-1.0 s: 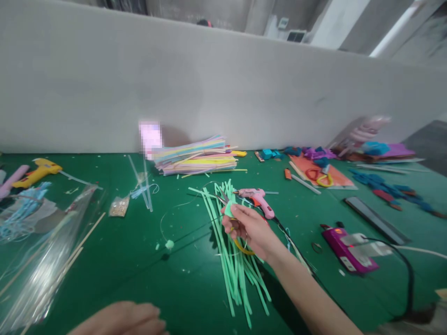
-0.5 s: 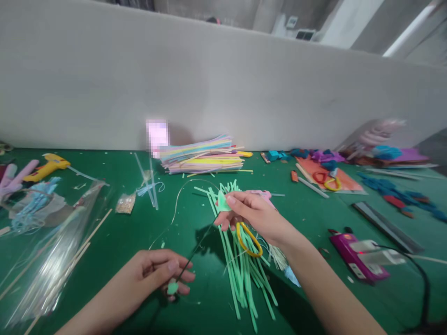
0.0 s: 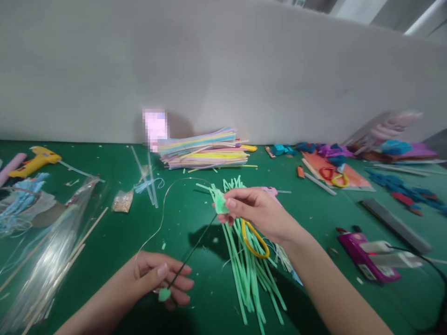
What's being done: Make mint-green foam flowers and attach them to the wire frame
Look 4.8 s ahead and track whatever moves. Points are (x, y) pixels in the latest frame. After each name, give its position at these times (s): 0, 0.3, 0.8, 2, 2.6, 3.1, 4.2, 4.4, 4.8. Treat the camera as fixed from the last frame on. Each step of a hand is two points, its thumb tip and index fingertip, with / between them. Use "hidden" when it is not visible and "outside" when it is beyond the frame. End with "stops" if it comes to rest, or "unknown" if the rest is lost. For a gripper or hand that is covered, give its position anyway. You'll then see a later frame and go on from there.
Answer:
wire frame with mint-green fuzzy ornaments: (193, 249) (189, 239) (183, 240) stops
mint-green pipe cleaner: hidden hidden hidden hidden (257, 172) (249, 207) (226, 203) (219, 207) (207, 209)
left hand: (175, 262)/(189, 271) (167, 234)/(166, 211) (184, 249)/(183, 202) (191, 253)/(187, 235) (181, 236)/(180, 246) (186, 237)/(185, 249) (170, 218)/(171, 220) (172, 215)/(172, 219) (170, 211)/(171, 214)
right hand: (224, 200)/(220, 209) (196, 194)/(203, 205) (179, 248)/(203, 207) (222, 218)/(221, 220) (236, 207)/(230, 201) (216, 210)/(212, 214) (207, 207)/(207, 210) (205, 210)/(204, 214) (203, 212)/(199, 216)

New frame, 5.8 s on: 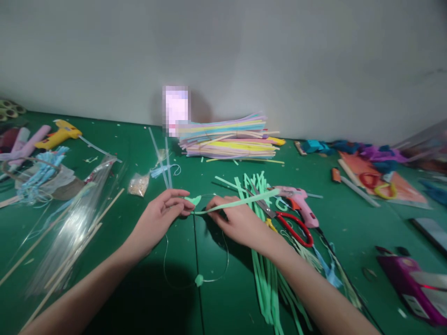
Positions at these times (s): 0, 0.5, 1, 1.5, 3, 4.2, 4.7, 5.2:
wire frame with mint-green fuzzy ornaments: (196, 237) (195, 233) (195, 232) (194, 234) (195, 233) (199, 228) (200, 224) (198, 224)
mint-green pipe cleaner: (232, 205) (236, 211) (231, 201) (224, 198) (234, 204) (228, 185) (209, 178) (212, 167)
left hand: (185, 202)/(190, 196) (176, 206)/(185, 198) (173, 203)/(176, 202) (179, 204)/(179, 203) (186, 207)/(183, 209) (194, 197)/(194, 192) (199, 191)/(199, 189) (196, 192)/(196, 185)
right hand: (210, 211)/(206, 215) (207, 211)/(201, 211) (208, 206)/(204, 206) (207, 208)/(201, 211) (207, 209)/(203, 211) (211, 196)/(204, 198) (209, 194)/(202, 194) (208, 194)/(203, 194)

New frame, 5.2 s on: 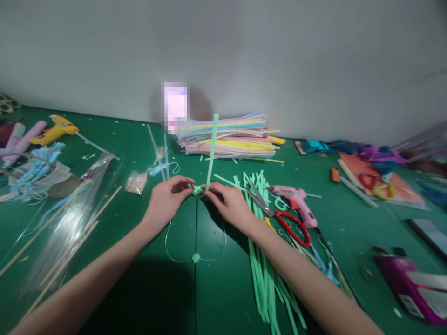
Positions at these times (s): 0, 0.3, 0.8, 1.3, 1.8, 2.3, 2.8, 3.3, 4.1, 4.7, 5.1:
wire frame with mint-green fuzzy ornaments: (196, 222) (196, 222) (196, 218) (195, 218) (196, 219) (195, 219) (198, 218) (200, 216) (210, 208) (201, 202) (209, 221)
mint-green pipe cleaner: (211, 166) (203, 162) (165, 177) (183, 164) (177, 157) (180, 164) (156, 187) (154, 200) (155, 190) (151, 165) (155, 165)
left hand: (195, 190)/(195, 184) (195, 189)/(195, 184) (193, 188)/(193, 183) (194, 184)/(195, 183) (195, 185)/(190, 176) (197, 183)/(198, 182) (196, 186)/(194, 187) (187, 194)/(184, 198) (184, 191)/(171, 196) (177, 166)/(170, 169) (191, 174)/(183, 173)
right hand: (206, 193)/(201, 193) (205, 191)/(201, 188) (200, 188)/(198, 189) (200, 185)/(199, 187) (198, 187)/(196, 187) (200, 187)/(197, 188) (203, 185)/(201, 185) (217, 179)/(216, 182) (221, 177)/(222, 180) (218, 182)/(219, 182) (203, 189)/(205, 166)

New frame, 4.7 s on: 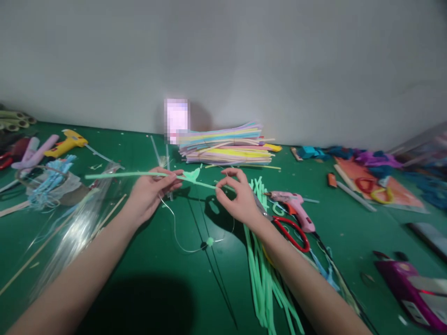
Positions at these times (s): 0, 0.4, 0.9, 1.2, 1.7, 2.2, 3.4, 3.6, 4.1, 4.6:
wire frame with mint-green fuzzy ornaments: (201, 208) (209, 226) (212, 229) (209, 185) (215, 174) (226, 162) (228, 174) (228, 173) (225, 173) (225, 175)
mint-green pipe cleaner: (155, 174) (159, 174) (192, 166) (241, 139) (258, 114) (211, 97) (199, 129) (167, 113) (154, 136) (148, 129)
left hand: (179, 175)/(172, 177) (191, 182)/(185, 181) (184, 171)/(193, 174) (170, 168)/(180, 175) (217, 183)/(219, 174) (225, 162)/(223, 167) (231, 167)/(223, 173) (234, 165)/(228, 166) (233, 166)/(229, 164) (233, 168)/(225, 166)
right hand: (217, 189)/(218, 189) (203, 196)/(204, 175) (212, 192)/(217, 193) (236, 159)/(237, 171) (244, 156)/(246, 174) (246, 159)/(239, 164) (252, 168)/(249, 184) (253, 166)/(250, 184) (265, 161)/(248, 172) (255, 171)/(243, 172)

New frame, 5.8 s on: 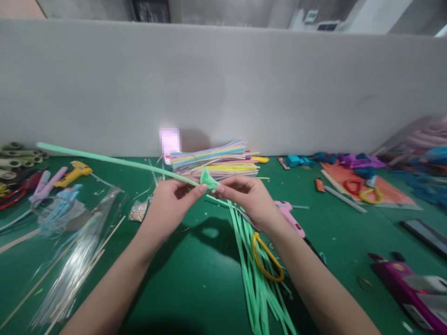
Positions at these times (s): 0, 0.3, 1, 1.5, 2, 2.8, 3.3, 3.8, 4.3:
wire frame with mint-green fuzzy ornaments: (201, 190) (202, 190) (188, 219) (191, 220) (182, 205) (184, 217) (183, 209) (180, 195) (173, 212)
mint-green pipe cleaner: (133, 165) (142, 168) (220, 172) (253, 169) (214, 186) (276, 177) (263, 173) (230, 212) (219, 240)
left hand: (208, 185)/(208, 186) (210, 184)/(205, 196) (216, 219)/(212, 228) (220, 214)/(219, 218) (208, 195)/(207, 202) (215, 205)/(212, 208) (209, 197)/(214, 196) (197, 185)/(205, 175) (208, 206)/(220, 201)
right hand: (216, 189)/(216, 189) (216, 188)/(219, 192) (226, 173)/(236, 152) (244, 164)/(278, 141) (220, 190)/(221, 189) (234, 181)/(233, 190) (270, 149)/(252, 152) (234, 171)/(225, 181) (233, 186)/(242, 206)

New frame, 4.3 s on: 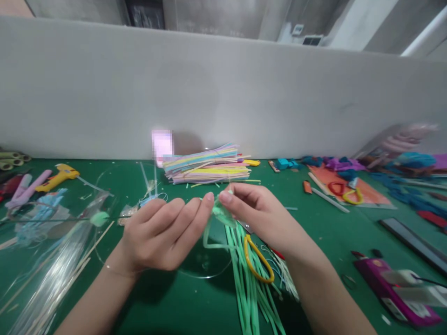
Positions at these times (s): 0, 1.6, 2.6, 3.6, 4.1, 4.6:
wire frame with mint-green fuzzy ornaments: (162, 217) (170, 223) (176, 228) (178, 225) (176, 224) (175, 224)
mint-green pipe cleaner: (208, 244) (197, 277) (158, 272) (163, 274) (166, 281) (168, 281)
left hand: (199, 210)/(210, 205) (193, 221)/(206, 219) (201, 220)/(206, 208) (205, 209)/(209, 211) (205, 216)/(216, 218) (208, 218)/(215, 219)
right hand: (221, 190)/(231, 209) (239, 196)/(221, 207) (212, 211)/(214, 225) (217, 210)/(223, 226) (223, 211)/(222, 211) (218, 219)/(223, 215)

